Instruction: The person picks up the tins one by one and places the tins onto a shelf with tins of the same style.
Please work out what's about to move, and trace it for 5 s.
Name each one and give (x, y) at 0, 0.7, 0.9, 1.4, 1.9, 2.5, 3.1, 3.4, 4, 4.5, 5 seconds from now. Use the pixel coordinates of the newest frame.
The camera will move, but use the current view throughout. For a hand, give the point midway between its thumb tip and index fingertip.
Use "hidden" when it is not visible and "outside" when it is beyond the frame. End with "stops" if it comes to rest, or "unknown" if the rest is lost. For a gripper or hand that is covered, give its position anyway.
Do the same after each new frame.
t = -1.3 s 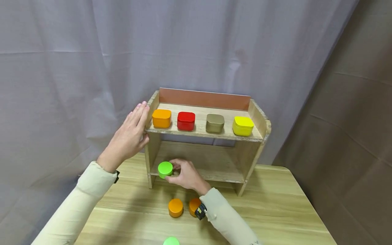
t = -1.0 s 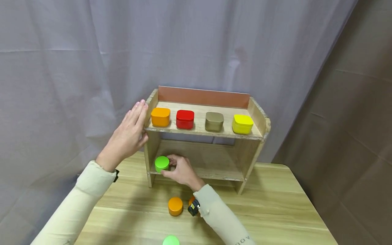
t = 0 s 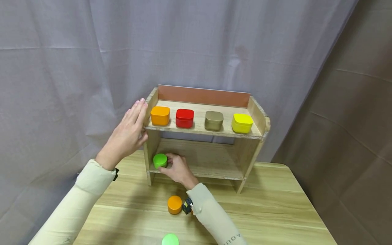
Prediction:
round green tin: (170, 240) (170, 240) (170, 240) (170, 240) (170, 240) (170, 240) (170, 240) (170, 241) (172, 237) (176, 216) (175, 196)
right hand: (167, 163) (179, 167) (182, 173) (187, 202) (189, 225) (185, 239) (179, 243) (178, 244) (180, 235) (184, 216) (183, 196)

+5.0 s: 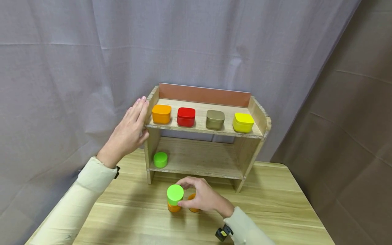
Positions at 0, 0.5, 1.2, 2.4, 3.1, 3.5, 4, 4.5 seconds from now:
round green tin: (175, 195) (176, 179) (179, 163) stops
right hand: (183, 194) (184, 180) (187, 164) (186, 161) (195, 165) (199, 177) (204, 189) (204, 199)

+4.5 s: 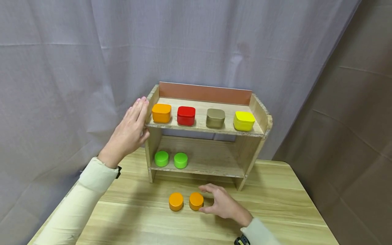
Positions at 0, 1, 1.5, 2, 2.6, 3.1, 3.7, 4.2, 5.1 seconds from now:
round orange tin: (196, 201) (196, 201) (198, 199) (201, 193) (202, 178) (202, 167) (202, 163) stops
right hand: (206, 198) (203, 201) (205, 199) (208, 193) (209, 179) (209, 167) (209, 162) (207, 162) (211, 161)

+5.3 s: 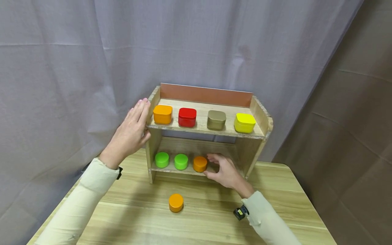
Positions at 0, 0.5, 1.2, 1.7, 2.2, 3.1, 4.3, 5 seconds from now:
round orange tin: (176, 203) (176, 203) (176, 203) (176, 203) (176, 203) (177, 203) (203, 205) (219, 196)
right hand: (212, 163) (208, 172) (201, 183) (192, 194) (186, 200) (184, 203) (209, 204) (224, 196)

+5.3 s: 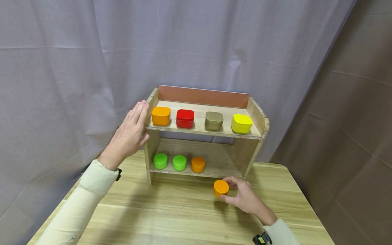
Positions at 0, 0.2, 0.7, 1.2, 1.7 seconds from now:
round orange tin: (221, 189) (222, 184) (220, 171) (218, 166) (219, 167)
right hand: (227, 189) (228, 184) (226, 172) (225, 165) (226, 167)

